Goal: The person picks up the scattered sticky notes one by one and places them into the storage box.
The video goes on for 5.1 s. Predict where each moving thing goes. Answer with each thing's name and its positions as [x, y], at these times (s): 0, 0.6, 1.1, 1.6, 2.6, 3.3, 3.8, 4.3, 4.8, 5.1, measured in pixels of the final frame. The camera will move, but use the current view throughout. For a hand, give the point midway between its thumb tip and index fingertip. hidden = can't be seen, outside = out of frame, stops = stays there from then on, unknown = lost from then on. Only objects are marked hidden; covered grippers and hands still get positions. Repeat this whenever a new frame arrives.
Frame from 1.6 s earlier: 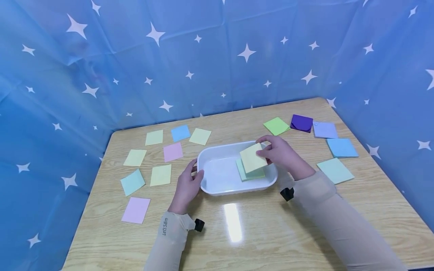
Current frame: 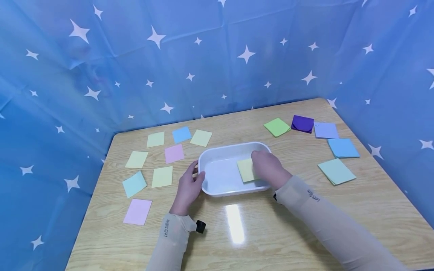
right hand: [262, 163] [260, 160] [268, 138] [278, 131] [281, 125] [284, 125] [284, 128] [285, 129] [289, 126] [289, 126]

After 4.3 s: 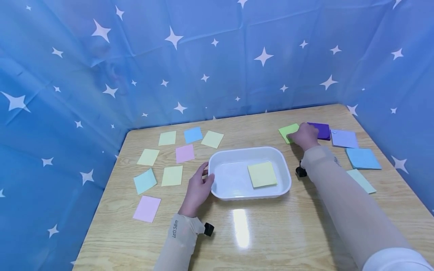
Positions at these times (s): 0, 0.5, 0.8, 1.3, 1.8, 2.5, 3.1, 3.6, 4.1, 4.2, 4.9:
lime green sticky note pad: [290, 133] [292, 134] [292, 135] [291, 137] [288, 135] [278, 146] [265, 163] [262, 170] stops
right hand: [300, 134] [305, 132] [305, 131] [304, 132] [302, 129] [292, 136] [276, 153] [271, 160] [273, 163] stops

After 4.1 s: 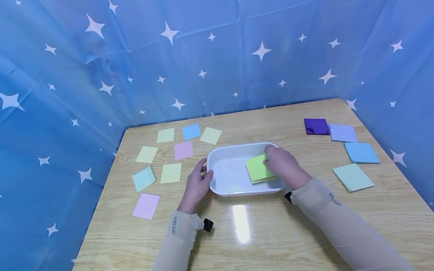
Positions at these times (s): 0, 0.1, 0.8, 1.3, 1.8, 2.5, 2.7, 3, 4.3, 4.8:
right hand: [271, 159] [272, 160] [271, 160] [273, 150] [287, 137] [305, 128] [310, 126] [319, 124] [324, 128] [329, 129]

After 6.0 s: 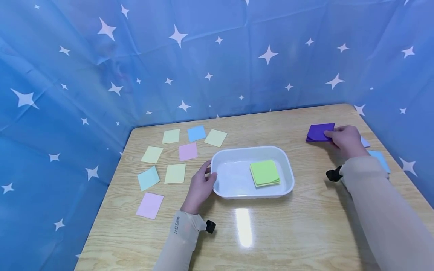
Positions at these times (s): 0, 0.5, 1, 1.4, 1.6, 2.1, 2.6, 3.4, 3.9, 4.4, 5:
dark purple sticky note pad: [320, 132] [309, 129] [290, 139] [278, 154] [270, 162] [266, 169] stops
right hand: [335, 130] [324, 126] [303, 139] [289, 154] [281, 162] [276, 165] [277, 173] [277, 171] [282, 163] [294, 160] [318, 162]

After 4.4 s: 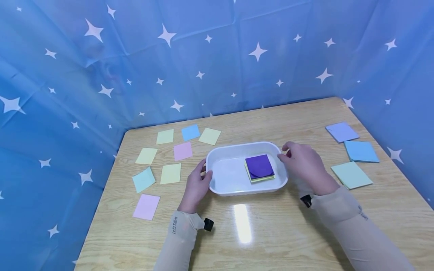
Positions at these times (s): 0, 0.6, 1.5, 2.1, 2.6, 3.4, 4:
mint green sticky note pad: [351, 175] [351, 175] [348, 177] [350, 177] [349, 176] [337, 168] [319, 157]
right hand: [286, 154] [310, 156] [347, 164] [351, 165] [355, 163] [352, 153] [333, 141]

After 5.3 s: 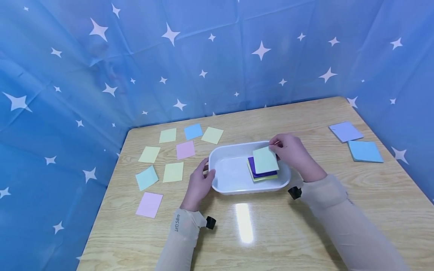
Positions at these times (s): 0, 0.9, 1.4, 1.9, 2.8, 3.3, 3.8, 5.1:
right hand: [275, 146] [270, 151] [270, 156] [271, 158] [278, 148] [291, 142] [314, 140] [367, 148]

